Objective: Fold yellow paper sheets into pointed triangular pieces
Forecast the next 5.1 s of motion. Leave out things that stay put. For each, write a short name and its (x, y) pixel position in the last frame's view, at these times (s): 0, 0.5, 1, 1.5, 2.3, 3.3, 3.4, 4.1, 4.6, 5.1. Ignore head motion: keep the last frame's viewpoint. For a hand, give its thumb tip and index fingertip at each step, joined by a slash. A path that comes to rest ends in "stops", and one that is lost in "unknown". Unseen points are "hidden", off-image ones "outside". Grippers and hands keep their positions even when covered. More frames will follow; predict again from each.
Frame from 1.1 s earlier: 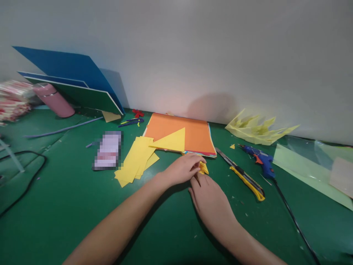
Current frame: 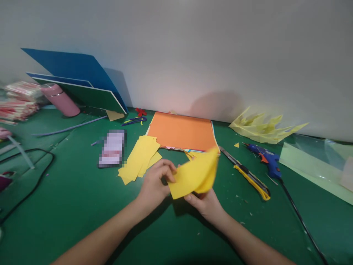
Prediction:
yellow square paper sheet: (194, 175) (177, 172) (170, 175) (171, 183) (176, 182) (185, 183) (185, 183) (185, 184) (182, 185) (183, 189)
left hand: (180, 182)/(173, 185) (171, 170)/(172, 168) (160, 176)/(160, 169) (161, 182)/(166, 174) (176, 181)/(169, 181) (178, 185)/(165, 182) (179, 186)/(165, 184) (178, 186)/(168, 186) (175, 185)/(180, 184) (176, 192)/(180, 170)
right hand: (184, 194)/(187, 162) (194, 176)/(206, 153) (196, 183)/(190, 170) (184, 188)/(184, 191) (192, 184)/(191, 159) (183, 181)/(181, 177) (183, 181)/(181, 176) (183, 181)/(182, 177) (186, 177)/(183, 178) (188, 173)/(186, 177)

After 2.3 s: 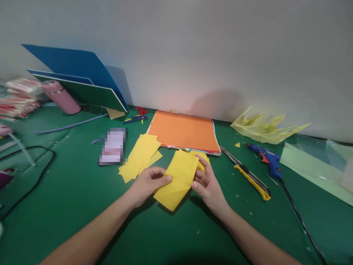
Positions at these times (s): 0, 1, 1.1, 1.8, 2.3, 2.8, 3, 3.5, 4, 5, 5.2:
yellow square paper sheet: (177, 180) (185, 181) (186, 182) (185, 183) (183, 184) (183, 188) (183, 188) (177, 184) (169, 180) stops
left hand: (176, 179)/(170, 180) (179, 184)/(165, 181) (179, 185)/(166, 182) (178, 185)/(169, 185) (175, 184)/(181, 182) (176, 190)/(181, 169) (177, 191)/(182, 170) (170, 185)/(174, 164) (162, 181)/(167, 161) (156, 199)/(167, 170) (154, 196)/(166, 170)
right hand: (192, 183)/(192, 158) (183, 179)/(181, 176) (184, 179)/(182, 175) (183, 180)/(182, 176) (187, 175)/(183, 176) (189, 172)/(187, 176) (189, 172)/(187, 176) (188, 174)/(183, 167) (177, 191)/(165, 183) (178, 193)/(166, 188) (177, 193)/(166, 188)

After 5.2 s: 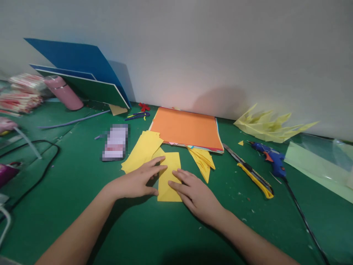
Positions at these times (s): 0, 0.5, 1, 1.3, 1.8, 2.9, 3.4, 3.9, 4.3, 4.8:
left hand: (156, 192)/(168, 167) (156, 188)/(169, 166) (157, 188)/(170, 167) (156, 188)/(170, 168) (159, 193)/(171, 168) (157, 190)/(167, 168) (158, 189)/(166, 161) (159, 189)/(165, 159) (156, 189)/(165, 165) (165, 190)/(168, 168)
right hand: (179, 190)/(168, 184) (178, 192)/(166, 184) (174, 193)/(166, 182) stops

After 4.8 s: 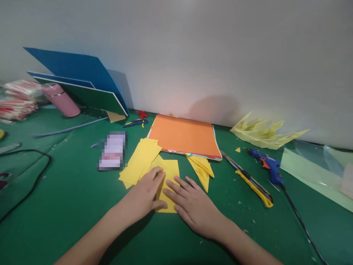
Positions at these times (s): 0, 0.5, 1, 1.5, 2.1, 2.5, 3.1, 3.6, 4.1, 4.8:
yellow square paper sheet: (168, 184) (169, 185) (171, 185) (170, 185) (175, 197) (174, 196) (173, 196) (171, 188) (171, 190) (167, 182)
left hand: (165, 201)/(168, 177) (171, 198)/(167, 178) (170, 197)/(167, 177) (169, 199)/(164, 181) (173, 184)/(174, 185) (171, 184)/(176, 183) (171, 184)/(180, 185) (168, 178)/(176, 176) (168, 182)/(176, 178) (164, 175)/(170, 173)
right hand: (174, 205)/(161, 193) (172, 208)/(167, 182) (178, 174)/(176, 156) (175, 176)/(175, 158) (177, 170)/(180, 175) (176, 170)/(183, 178) (176, 171)/(183, 179) (176, 173)/(180, 174) (182, 164)/(184, 174) (176, 174)/(171, 179)

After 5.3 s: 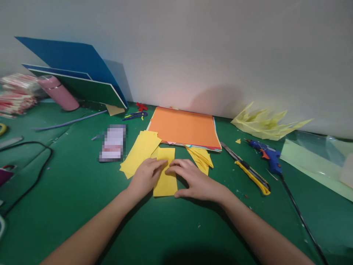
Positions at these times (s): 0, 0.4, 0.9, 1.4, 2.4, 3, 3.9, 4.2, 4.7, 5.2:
yellow square paper sheet: (165, 173) (167, 173) (165, 162) (166, 170) (172, 173) (175, 175) (170, 190) (174, 188) (171, 174) (171, 174)
left hand: (162, 167)/(168, 165) (162, 164)/(165, 156) (165, 162)/(163, 148) (164, 166)/(159, 160) (168, 166)/(167, 169) (171, 167)/(172, 166) (171, 174)/(170, 175) (172, 172)/(168, 171) (165, 166)/(163, 164) (167, 166)/(164, 166)
right hand: (175, 196)/(165, 174) (182, 165)/(172, 161) (175, 170)/(176, 175) (174, 169)/(182, 174) (174, 170)/(181, 173) (174, 166)/(181, 172) (186, 178)/(182, 177) (184, 171)/(186, 175) (180, 162)/(179, 164) (180, 161)/(180, 163)

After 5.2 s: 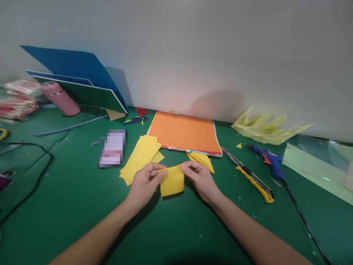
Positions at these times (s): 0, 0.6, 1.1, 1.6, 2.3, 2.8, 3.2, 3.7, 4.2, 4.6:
yellow square paper sheet: (172, 181) (172, 181) (173, 183) (171, 179) (167, 189) (152, 176) (158, 181) (161, 175) (164, 177) (166, 180)
left hand: (167, 172)/(165, 172) (169, 173)/(164, 175) (171, 172)/(165, 174) (166, 168)/(160, 171) (171, 177)/(170, 174) (153, 159)/(148, 165) (160, 162)/(156, 167) (153, 155)/(162, 157) (160, 162)/(160, 157) (165, 169)/(157, 168)
right hand: (181, 167)/(180, 169) (179, 169)/(181, 170) (181, 168)/(183, 172) (176, 171)/(184, 177) (173, 179)/(178, 185) (172, 180)/(177, 188) (172, 184)/(166, 179) (174, 178)/(167, 173) (177, 187)/(172, 168) (181, 174)/(176, 173)

